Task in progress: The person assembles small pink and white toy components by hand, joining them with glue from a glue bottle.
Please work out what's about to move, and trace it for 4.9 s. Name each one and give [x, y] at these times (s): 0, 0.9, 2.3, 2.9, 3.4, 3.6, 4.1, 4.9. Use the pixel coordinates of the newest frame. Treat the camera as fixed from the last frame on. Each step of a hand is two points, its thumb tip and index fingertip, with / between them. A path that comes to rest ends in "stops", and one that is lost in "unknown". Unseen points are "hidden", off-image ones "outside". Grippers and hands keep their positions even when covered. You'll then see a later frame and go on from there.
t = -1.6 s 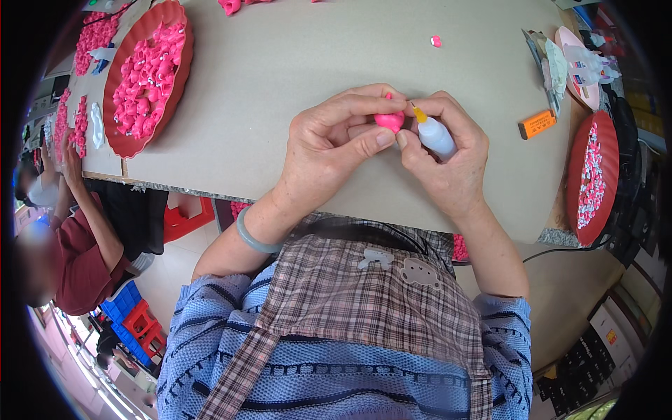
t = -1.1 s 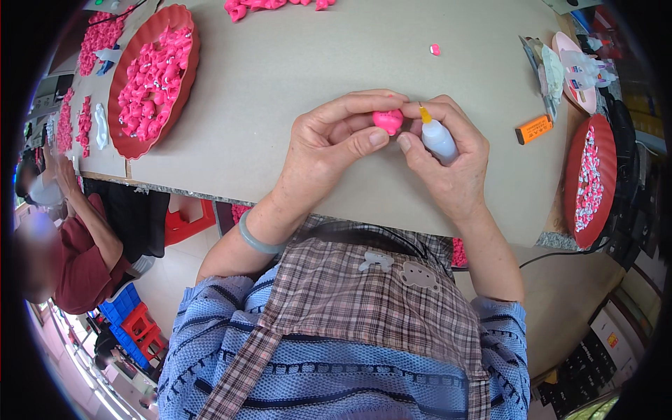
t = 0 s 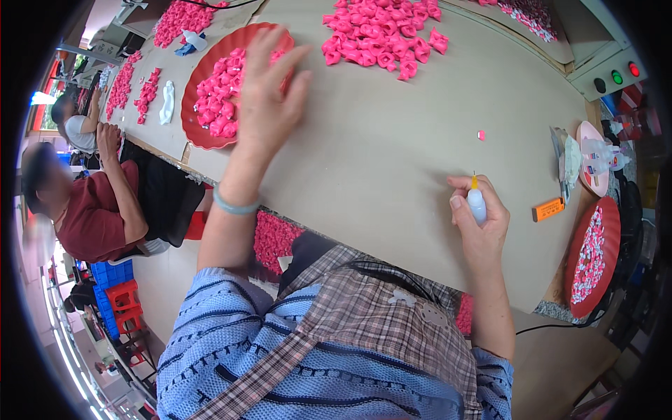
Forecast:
glue bottle with yellow nozzle: [477, 204] [468, 205] [500, 191] [499, 205] stops
pink toy body: hidden [370, 85] [423, 180] [433, 184] stops
left hand: [301, 71]/[305, 46] [371, 95]/[379, 73] [413, 171]/[430, 164] [417, 174]/[436, 165] [417, 174]/[436, 168] [418, 175]/[437, 168] [420, 176]/[433, 173] [418, 171]/[430, 172]
right hand: [455, 198]/[453, 184] [446, 202]/[445, 189] [493, 192]/[505, 170] [520, 207]/[520, 175] [511, 211]/[512, 177] [508, 209]/[510, 177] [507, 212]/[512, 180] [511, 211]/[515, 180]

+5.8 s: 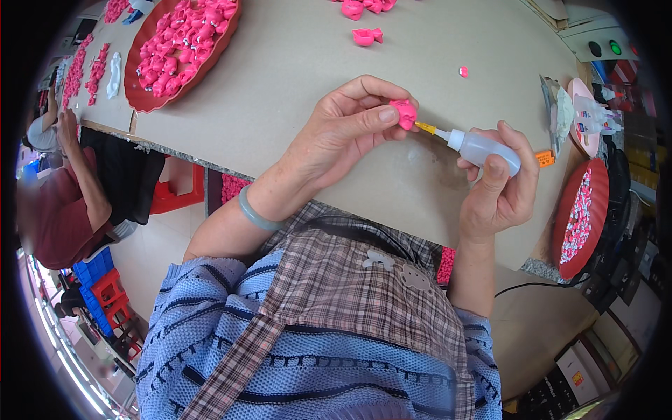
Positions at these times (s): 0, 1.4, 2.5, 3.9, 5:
glue bottle with yellow nozzle: [482, 150] [578, 125] [474, 155] [571, 163] [500, 97]
pink toy body: [404, 114] [403, 124] [411, 131] stops
small pink and white eye piece: [463, 71] [463, 71] [463, 71] [463, 71] [470, 85]
crumpled white rag: [564, 111] [569, 104] [431, 143] [538, 118] [539, 119]
left hand: [389, 109]/[404, 95] [386, 118]/[407, 102] [397, 122]/[418, 110] [399, 120]/[421, 113] [399, 121]/[422, 117]
right hand: [498, 155]/[503, 123] [574, 114]/[581, 104] [449, 135]/[456, 116] [552, 125]/[558, 116] [467, 89]/[465, 82]

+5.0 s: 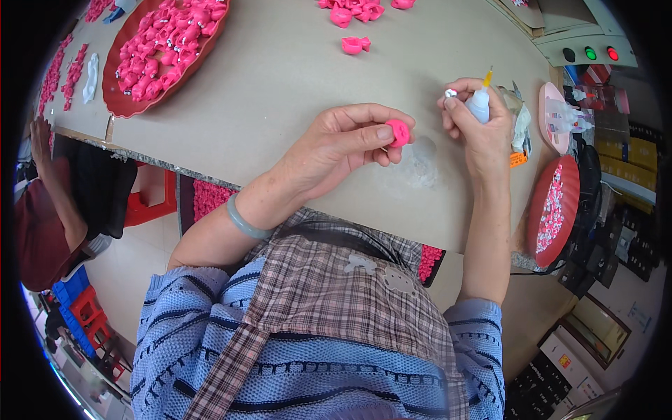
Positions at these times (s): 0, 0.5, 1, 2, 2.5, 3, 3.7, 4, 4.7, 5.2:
glue bottle with yellow nozzle: [479, 105] [471, 135] [464, 162] [446, 174] [439, 186] [428, 185] [422, 182] stops
pink toy body: [397, 133] [401, 137] [405, 144] [404, 148] [404, 147] [405, 149] [403, 146] [403, 143] stops
small pink and white eye piece: [450, 93] [436, 123] [425, 145] [415, 151] [415, 153] [416, 153] [412, 145] [412, 142] stops
left hand: [388, 128]/[408, 124] [395, 131]/[412, 125] [401, 141]/[413, 135] [404, 143]/[414, 138] [406, 149]/[417, 141] [408, 150]/[417, 144] [406, 144]/[414, 140] unknown
right hand: [448, 98]/[446, 91] [435, 127]/[435, 116] [425, 152]/[431, 134] [407, 158]/[417, 143] [418, 155]/[423, 145] [424, 160]/[426, 147] [419, 159]/[421, 143] [418, 153]/[420, 141] stops

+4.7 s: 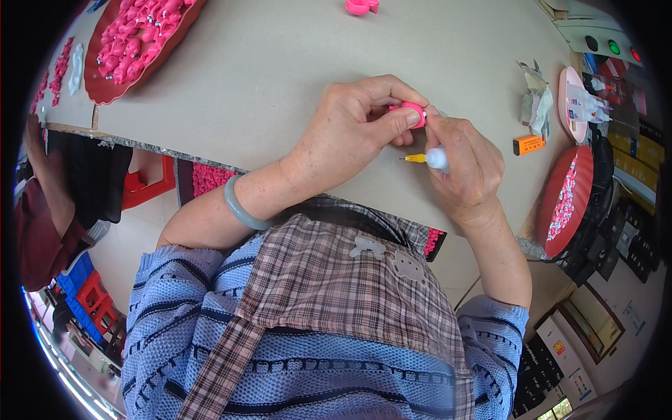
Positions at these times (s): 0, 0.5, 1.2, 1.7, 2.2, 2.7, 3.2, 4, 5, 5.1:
glue bottle with yellow nozzle: [437, 159] [435, 157] [469, 83] [461, 82] [458, 83] [451, 79] [439, 80] [418, 101] [422, 104] [430, 99]
pink toy body: [414, 115] [413, 113] [365, 77] [341, 68] [341, 67] outside hidden hidden hidden hidden
small pink and white eye piece: [424, 113] [424, 112] [360, 70] hidden hidden hidden hidden hidden hidden hidden
left hand: [417, 114]/[424, 106] [417, 113]/[424, 105] [341, 55]/[382, 50] [330, 44]/[360, 50] [327, 42]/[356, 55] outside outside outside unknown
right hand: [430, 130]/[434, 111] [433, 127]/[435, 113] [441, 60]/[436, 48] [434, 64]/[430, 52] [430, 66]/[429, 55] [425, 67]/[426, 54] [419, 70]/[422, 58] [408, 101]/[413, 72] [401, 108]/[408, 79] [419, 93]/[424, 70]

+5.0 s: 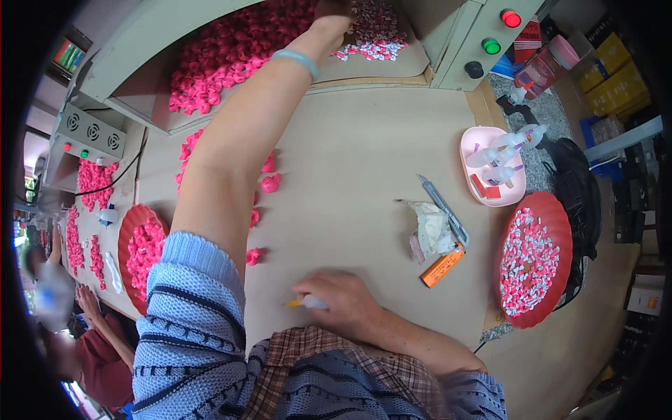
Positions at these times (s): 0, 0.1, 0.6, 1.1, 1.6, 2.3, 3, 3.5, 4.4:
glue bottle with yellow nozzle: [314, 302] [312, 302] [379, 233] [371, 235] [345, 255] [323, 293] [329, 311] [317, 343] [317, 341]
pink toy body: [253, 256] [253, 256] [253, 256] [253, 256] [253, 256] [257, 296] [270, 322] [273, 328] [275, 326]
handful of pink and white eye pieces: hidden [316, 21] [332, 239] [311, 261] stops
left hand: [314, 3]/[319, 1] [319, 6]/[326, 9] [332, 240]/[324, 232] [295, 251]/[309, 233] [231, 272]/[230, 255] [248, 296]/[255, 274] [254, 321]/[271, 305] [260, 328]/[272, 312] [263, 326]/[273, 313]
right hand: [304, 311]/[292, 297] [306, 299]/[296, 288] [358, 217]/[352, 212] [347, 222]/[342, 216] [314, 250]/[311, 239] [307, 286]/[300, 263] [320, 316]/[324, 280] [320, 352]/[318, 310] [319, 350]/[319, 312]

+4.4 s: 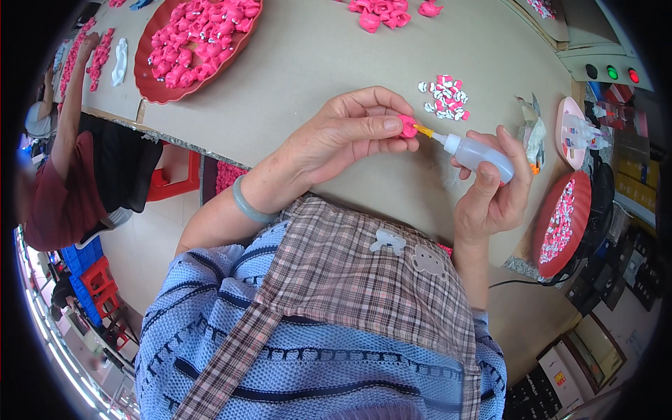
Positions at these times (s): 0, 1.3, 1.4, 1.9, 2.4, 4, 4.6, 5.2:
glue bottle with yellow nozzle: [479, 156] [469, 153] [468, 152] [464, 150] [492, 136] [447, 152] [438, 167] [432, 175]
pink toy body: [407, 126] [399, 116] [398, 116] [398, 116] [385, 102] [401, 137] [403, 135] [404, 142]
left hand: [394, 118]/[409, 113] [390, 118]/[402, 103] [390, 118]/[401, 103] [390, 115]/[403, 104] [373, 97]/[388, 88] [400, 131]/[407, 130] [401, 130]/[413, 128] [405, 142]/[413, 138]
right hand: [489, 164]/[502, 128] [477, 156]/[489, 123] [476, 156]/[488, 122] [470, 154]/[487, 122] [476, 134]/[493, 120] [412, 146]/[420, 131] [409, 147]/[420, 133] [419, 158]/[423, 143]

